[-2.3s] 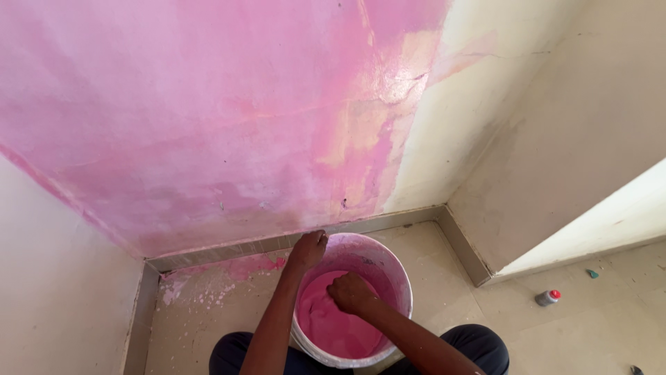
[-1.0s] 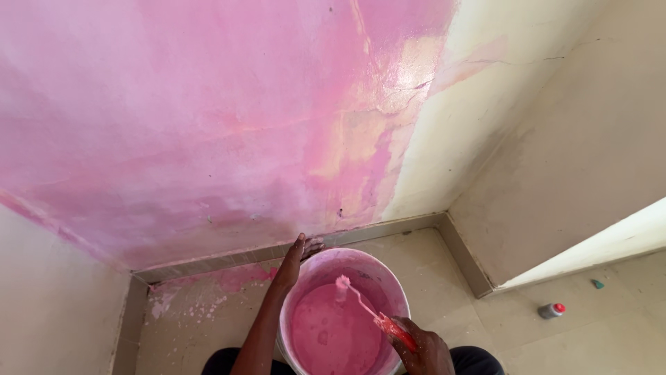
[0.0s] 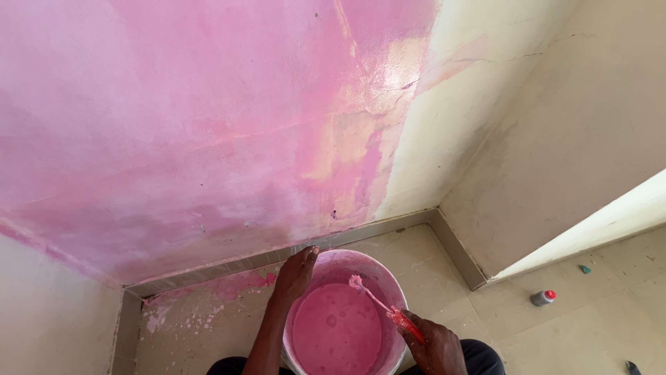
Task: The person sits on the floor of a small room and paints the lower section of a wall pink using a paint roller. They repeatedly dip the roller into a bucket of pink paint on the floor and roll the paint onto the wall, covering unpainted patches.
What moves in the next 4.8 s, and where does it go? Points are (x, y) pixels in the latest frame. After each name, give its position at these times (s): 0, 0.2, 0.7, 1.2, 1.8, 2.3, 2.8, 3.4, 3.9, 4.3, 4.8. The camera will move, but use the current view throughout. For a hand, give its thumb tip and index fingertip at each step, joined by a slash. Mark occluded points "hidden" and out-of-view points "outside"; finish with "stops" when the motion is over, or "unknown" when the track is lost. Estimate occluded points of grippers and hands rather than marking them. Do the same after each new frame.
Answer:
right hand: (402, 329)/(403, 308) (402, 329)/(401, 308) (394, 331)/(395, 309) (397, 325)/(393, 306) (395, 324)/(394, 306) (395, 327)/(398, 314) (405, 336)/(409, 315) (416, 340)/(416, 316) (417, 335)/(420, 315) (415, 332)/(420, 314) (414, 339)/(417, 320)

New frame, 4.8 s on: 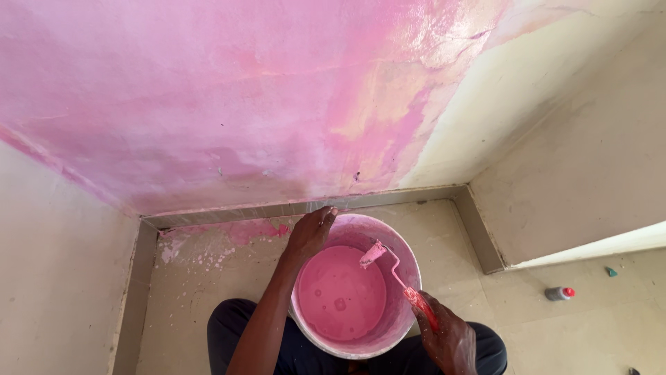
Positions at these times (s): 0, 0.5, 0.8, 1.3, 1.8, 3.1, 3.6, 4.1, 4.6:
small paint roller with red handle: (401, 281) (426, 152) (478, 35) (415, 141) (489, 18) (417, 98) (389, 135) (391, 95) (362, 166)
right hand: (417, 311)/(423, 294) (423, 191)/(429, 182) (464, 83)/(471, 69) (409, 169)/(417, 156) (466, 67)/(471, 57) (400, 136)/(403, 134) (379, 165)/(382, 163) (377, 134)/(383, 135) (356, 195)/(364, 196)

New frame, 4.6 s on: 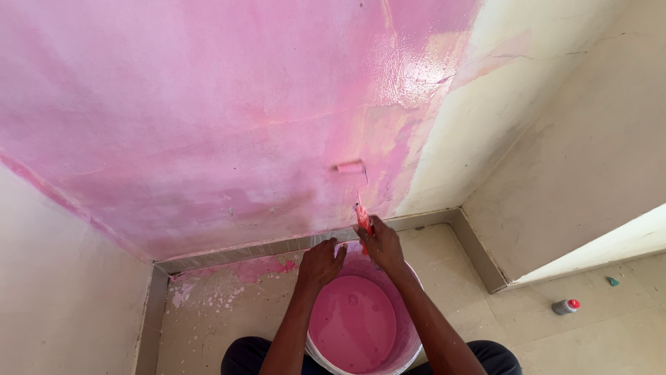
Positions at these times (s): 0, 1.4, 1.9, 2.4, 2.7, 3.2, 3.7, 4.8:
small paint roller with red handle: (359, 198) (356, 107) (381, 202) (385, 168) (421, 96) (400, 190) (457, 82) (416, 142)
right hand: (357, 226)/(364, 226) (349, 156)/(360, 140) (390, 237)/(396, 224) (380, 205)/(389, 193) (410, 143)/(429, 121) (398, 221)/(411, 203) (444, 130)/(466, 104) (412, 180)/(431, 156)

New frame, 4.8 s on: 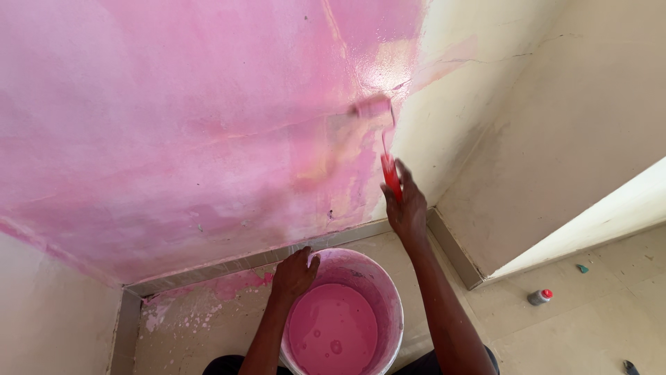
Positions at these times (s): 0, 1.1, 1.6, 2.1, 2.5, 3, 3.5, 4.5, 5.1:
small paint roller with red handle: (385, 146) (363, 135) (340, 187) (333, 132) (324, 166) (315, 159) (310, 186) (299, 201) (290, 84)
left hand: (317, 256)/(307, 247) (368, 163)/(366, 171) (346, 203)/(352, 211) (339, 155)/(344, 169) (329, 185)/(337, 197) (319, 176)/(327, 191) (314, 201)/(322, 217) (300, 217)/(310, 231) (292, 108)/(305, 129)
right hand: (384, 183)/(400, 159) (416, 284)/(420, 272) (396, 289)/(395, 278) stops

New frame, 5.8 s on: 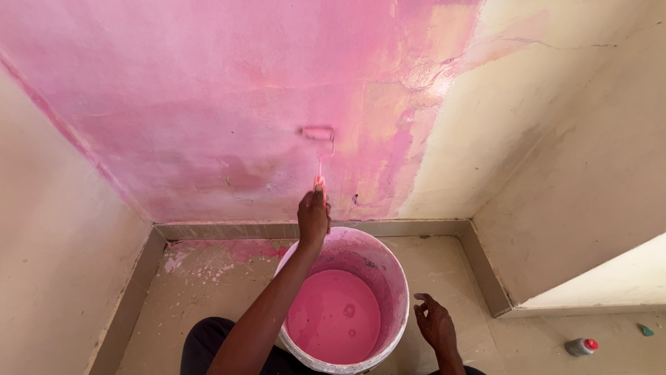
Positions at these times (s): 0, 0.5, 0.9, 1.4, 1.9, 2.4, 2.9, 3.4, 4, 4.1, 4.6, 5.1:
small paint roller with red handle: (319, 171) (330, 11) (331, 57) (331, 108) (320, 129) (310, 147) (307, 191) (314, 205) (310, 213) (309, 213) (314, 226) (311, 196)
left hand: (318, 185)/(326, 201) outside/(332, 31) outside (330, 126)/(338, 145) outside/(358, 32) (309, 170)/(313, 176) (304, 201)/(310, 219) (314, 204)/(320, 217) (315, 204)/(315, 211) (317, 205)/(318, 210) (322, 217)/(319, 225) (319, 192)/(317, 196)

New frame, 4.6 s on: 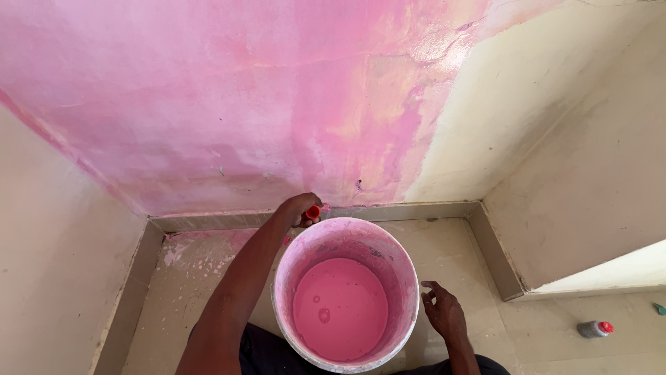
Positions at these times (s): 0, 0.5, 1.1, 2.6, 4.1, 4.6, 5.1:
small paint roller with red handle: (316, 210) (312, 180) (310, 138) (331, 103) (350, 138) outside (364, 157)
left hand: (324, 201)/(322, 209) (320, 175)/(319, 180) (319, 136)/(316, 139) (341, 134)/(322, 132) (357, 162)/(344, 160) (411, 3)/(391, 15) (373, 175)/(364, 185)

